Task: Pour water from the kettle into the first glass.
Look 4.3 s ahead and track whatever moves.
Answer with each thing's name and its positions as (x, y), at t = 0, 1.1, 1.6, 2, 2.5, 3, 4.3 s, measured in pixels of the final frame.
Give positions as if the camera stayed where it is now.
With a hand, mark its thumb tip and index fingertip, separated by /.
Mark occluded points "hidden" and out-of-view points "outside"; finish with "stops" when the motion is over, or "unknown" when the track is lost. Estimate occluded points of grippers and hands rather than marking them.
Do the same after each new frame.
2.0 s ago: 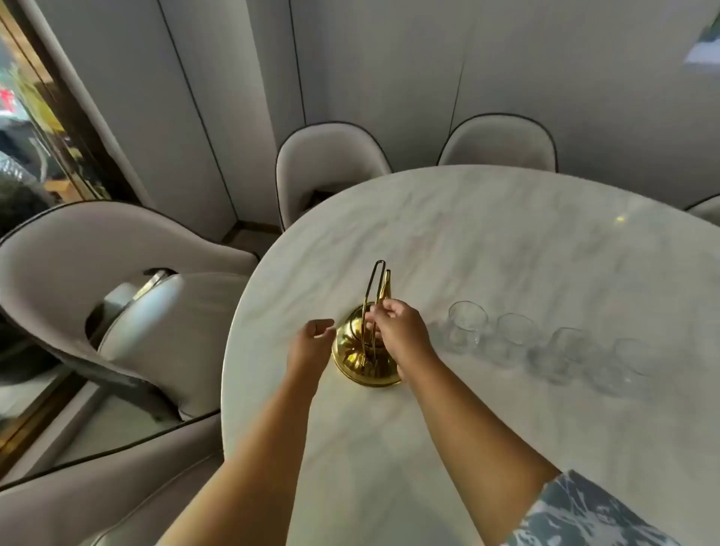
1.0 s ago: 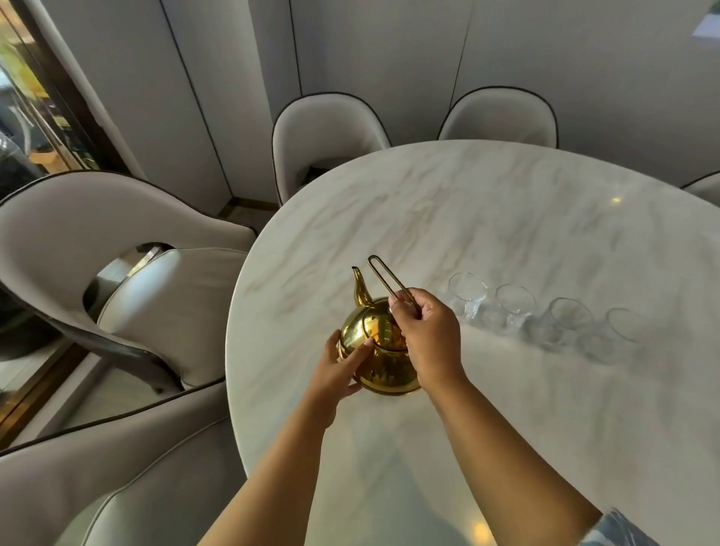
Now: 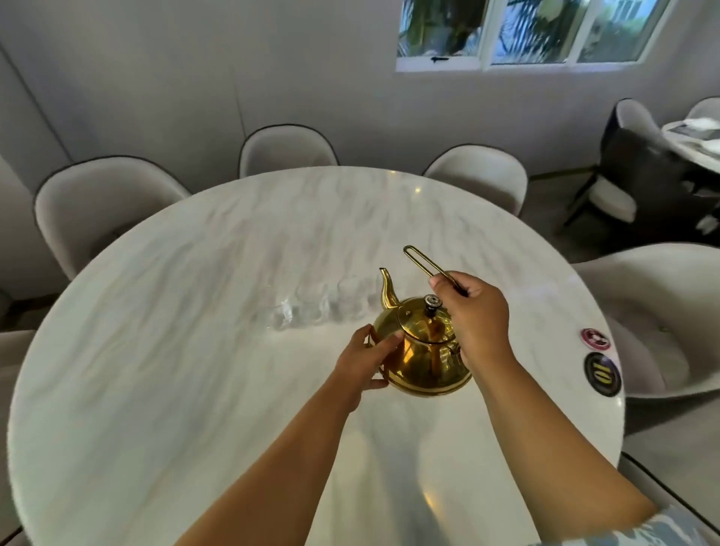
golden kettle: (423, 347) (442, 312) stops
left hand: (402, 332)/(377, 326) (420, 301)/(410, 313) (420, 297)/(417, 313) (420, 296)/(417, 312) (417, 294)/(413, 308) (419, 293)/(415, 306) (421, 296)/(420, 310)
right hand: (436, 274)/(430, 280) (422, 241)/(428, 253) (416, 239)/(427, 248) stops

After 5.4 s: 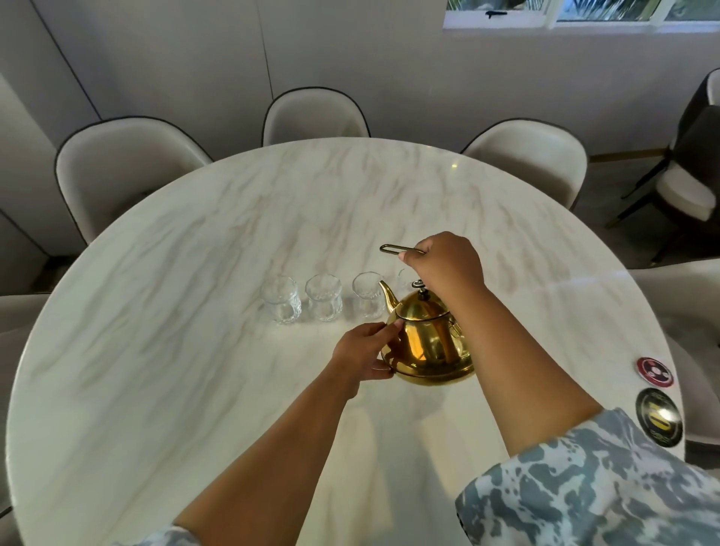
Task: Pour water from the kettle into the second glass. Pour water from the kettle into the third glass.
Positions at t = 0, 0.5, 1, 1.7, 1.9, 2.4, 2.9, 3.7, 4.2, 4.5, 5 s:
golden kettle: (428, 339) (423, 331) (423, 331) (427, 328) (426, 327) (427, 327) (426, 333) (384, 339) (372, 330) stops
left hand: (401, 322)/(395, 331) (395, 313)/(394, 331) (393, 313)/(394, 332) (398, 310)/(398, 329) (397, 310)/(398, 329) (397, 310)/(398, 328) (399, 313)/(396, 330) (353, 319)/(351, 323) (340, 310)/(343, 323) stops
right hand: (404, 246)/(413, 262) (388, 242)/(408, 255) (389, 245)/(408, 252) (391, 240)/(409, 241) (390, 240)/(408, 241) (396, 238)/(409, 242) (394, 242)/(416, 255) (362, 245)/(373, 255) (333, 238)/(353, 254) (335, 239)/(353, 251) (337, 237)/(354, 247)

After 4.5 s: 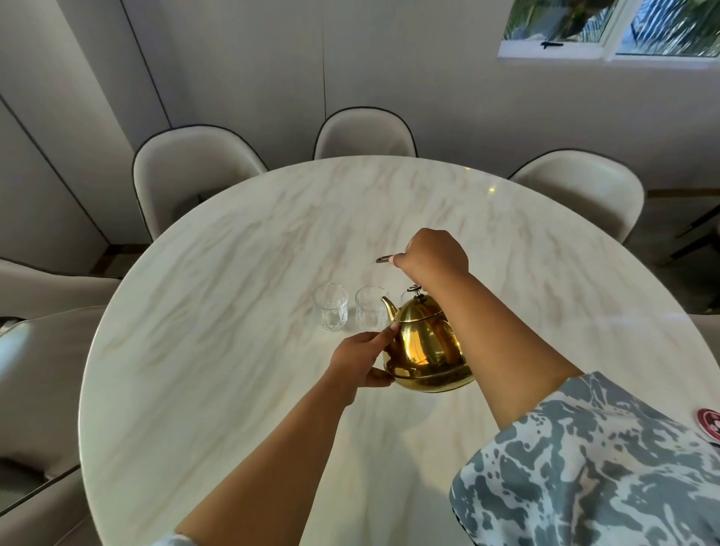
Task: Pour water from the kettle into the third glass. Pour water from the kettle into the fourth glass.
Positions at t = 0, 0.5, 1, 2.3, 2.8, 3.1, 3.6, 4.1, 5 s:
golden kettle: (428, 344) (428, 342) (433, 341) (435, 338) (430, 349) (420, 354) (382, 346) (372, 336) (379, 329)
left hand: (398, 323)/(396, 339) (399, 320)/(396, 338) (403, 318)/(399, 337) (404, 316)/(403, 333) (401, 326)/(398, 337) (394, 331)/(384, 333) (350, 325)/(348, 333) (338, 314)/(338, 332) (345, 307)/(344, 325)
right hand: (397, 255)/(416, 268) (400, 253)/(418, 264) (402, 251)/(418, 260) (406, 247)/(418, 255) (408, 258)/(420, 279) (409, 266)/(417, 284) (356, 255)/(368, 273) (341, 247)/(354, 260) (347, 244)/(360, 251)

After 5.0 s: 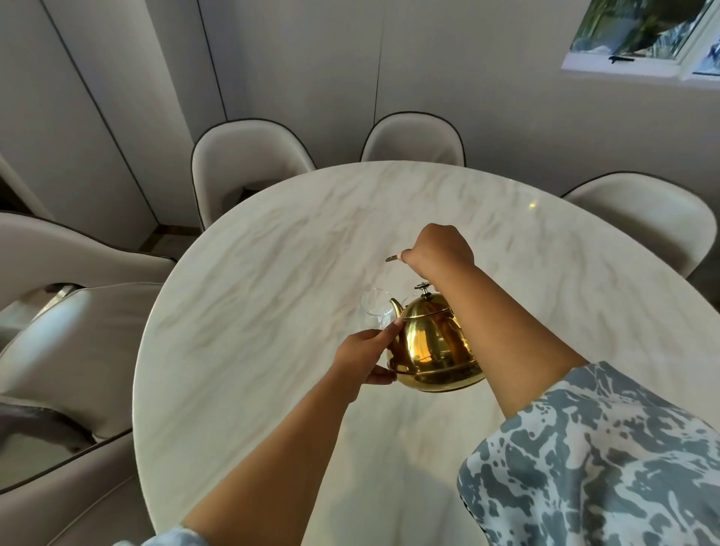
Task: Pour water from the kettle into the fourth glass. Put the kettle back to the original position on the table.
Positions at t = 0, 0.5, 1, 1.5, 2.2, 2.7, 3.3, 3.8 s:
golden kettle: (433, 343) (436, 344) (438, 340) (440, 340) (439, 339) (412, 365) (306, 346) (302, 320)
left hand: (401, 316)/(394, 334) (402, 319)/(396, 336) (404, 315)/(398, 333) (406, 315)/(401, 333) (404, 314)/(401, 334) (384, 339)/(371, 337) (282, 319)/(275, 317) (290, 317)/(279, 308)
right hand: (409, 253)/(424, 263) (408, 254)/(422, 261) (412, 250)/(425, 257) (415, 250)/(427, 257) (414, 247)/(425, 255) (409, 277)/(416, 297) (311, 283)/(309, 291) (299, 272)/(299, 280)

